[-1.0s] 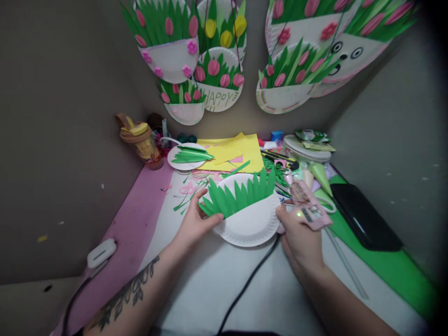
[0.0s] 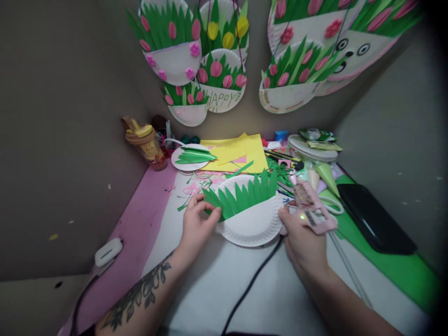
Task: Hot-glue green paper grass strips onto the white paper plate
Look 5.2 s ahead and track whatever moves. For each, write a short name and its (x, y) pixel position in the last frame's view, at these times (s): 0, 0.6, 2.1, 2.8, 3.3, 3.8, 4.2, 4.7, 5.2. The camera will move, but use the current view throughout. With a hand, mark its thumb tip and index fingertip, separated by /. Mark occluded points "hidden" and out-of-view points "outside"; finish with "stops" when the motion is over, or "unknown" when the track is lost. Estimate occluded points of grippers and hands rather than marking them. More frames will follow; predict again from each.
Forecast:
green paper grass strip: hidden hidden (177, 188) (209, 253) (199, 194) (202, 195) (205, 197) (213, 203) (216, 204)
left hand: (217, 208)/(215, 215) (216, 207)/(213, 214) (186, 190)/(184, 189) (207, 236)/(217, 236) (201, 197)/(199, 205) (203, 198)/(197, 211) (209, 203)/(203, 215) (217, 212)/(210, 224) (220, 217)/(217, 228)
right hand: (281, 210)/(289, 201) (280, 212)/(287, 202) (276, 211)/(282, 206) (279, 210)/(285, 205) (278, 211)/(284, 206) (276, 211)/(283, 203) stops

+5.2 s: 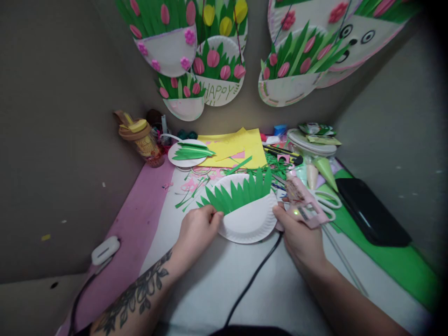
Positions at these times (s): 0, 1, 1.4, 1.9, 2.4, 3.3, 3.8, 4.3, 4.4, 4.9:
left hand: (218, 213)/(215, 224) (206, 196)/(206, 197) (209, 202)/(204, 191) (209, 202)/(200, 189) (217, 207)/(198, 184) (211, 201)/(198, 186) (214, 205)/(213, 205) (166, 180)/(166, 182) (179, 182)/(173, 182) (205, 198)/(207, 199)

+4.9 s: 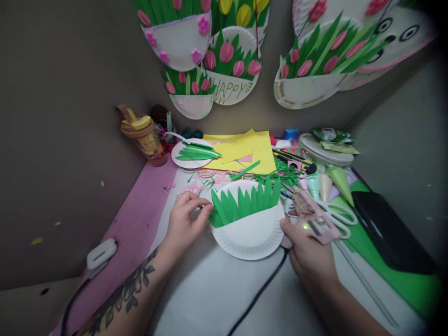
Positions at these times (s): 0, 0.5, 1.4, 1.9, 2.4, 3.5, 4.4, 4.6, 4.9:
white paper plate with green grass: (248, 219) (247, 219) (245, 221) (240, 231) stops
pink hot glue gun: (315, 219) (314, 219) (311, 218) (306, 216) (269, 232) (243, 252) (242, 248) (250, 232) (259, 220)
left hand: (209, 205)/(212, 206) (212, 208)/(209, 200) (218, 211)/(209, 197) (211, 211)/(209, 203) (202, 220)/(215, 228) (210, 228)/(217, 230) (211, 229)/(215, 229) (208, 223)/(217, 226) (214, 214)/(221, 209)
right hand: (281, 218)/(292, 204) (280, 221)/(290, 205) (279, 220)/(287, 213) (282, 218)/(285, 213) (255, 246)/(256, 231) (240, 254)/(234, 244) (240, 254)/(232, 243) (239, 247)/(242, 247) (250, 229)/(244, 228)

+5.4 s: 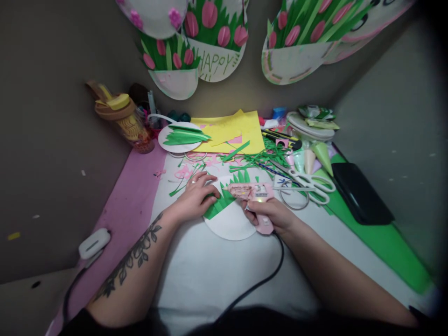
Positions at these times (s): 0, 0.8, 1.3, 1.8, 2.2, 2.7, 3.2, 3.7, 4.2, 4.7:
left hand: (213, 198)/(217, 199) (211, 199)/(215, 202) (216, 209)/(219, 190) (180, 176)/(181, 173) (200, 194)/(204, 185) (204, 192)/(204, 191) (204, 191)/(208, 191) (203, 193)/(205, 196) (205, 190)/(207, 195) (207, 189)/(206, 187)
right hand: (245, 204)/(240, 203) (244, 205)/(244, 207) (244, 204)/(242, 206) (244, 205)/(244, 208) (243, 206)/(246, 211) (242, 206)/(245, 210) (241, 206)/(246, 214) (241, 207)/(244, 212) (240, 207)/(238, 208) (240, 206)/(239, 208)

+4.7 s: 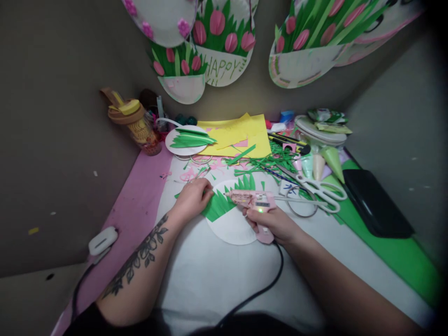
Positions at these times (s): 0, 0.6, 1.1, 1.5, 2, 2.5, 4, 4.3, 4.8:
white paper plate with green grass: (233, 213) (233, 213) (233, 213) (233, 213) (233, 213) (233, 213) (231, 207) (227, 208) (279, 175)
pink hot glue gun: (255, 203) (256, 202) (256, 203) (256, 202) (258, 200) (259, 200) (297, 184) (281, 191) (334, 182)
left hand: (211, 192)/(211, 190) (219, 206)/(216, 207) (225, 202)/(222, 182) (185, 173)/(187, 171) (209, 197)/(209, 183) (216, 206)/(220, 205) (207, 192)/(203, 195) (199, 186)/(198, 193) (161, 175)/(163, 178)
right hand: (243, 211)/(243, 213) (244, 213)/(246, 216) (243, 212)/(245, 215) (245, 211)/(247, 217) (248, 210)/(251, 217) (247, 210)/(253, 220) (274, 187)/(280, 182) (257, 200)/(263, 192) (299, 180)/(306, 173)

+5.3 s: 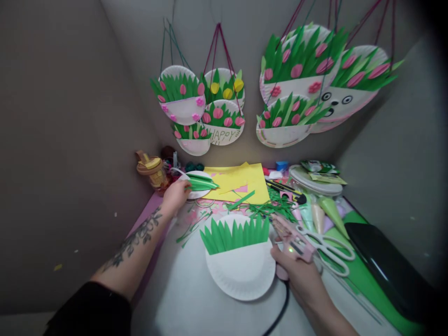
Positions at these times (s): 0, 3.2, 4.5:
white paper plate with green grass: (239, 256) (228, 268) (228, 268)
pink hot glue gun: (294, 242) (287, 262) (261, 299)
green paper grass strip: hidden (237, 333) (216, 266)
left hand: (189, 191)/(192, 190) outside (219, 256)/(215, 262)
right hand: (270, 248)/(275, 240) (263, 266)/(263, 260) (247, 308)/(249, 311)

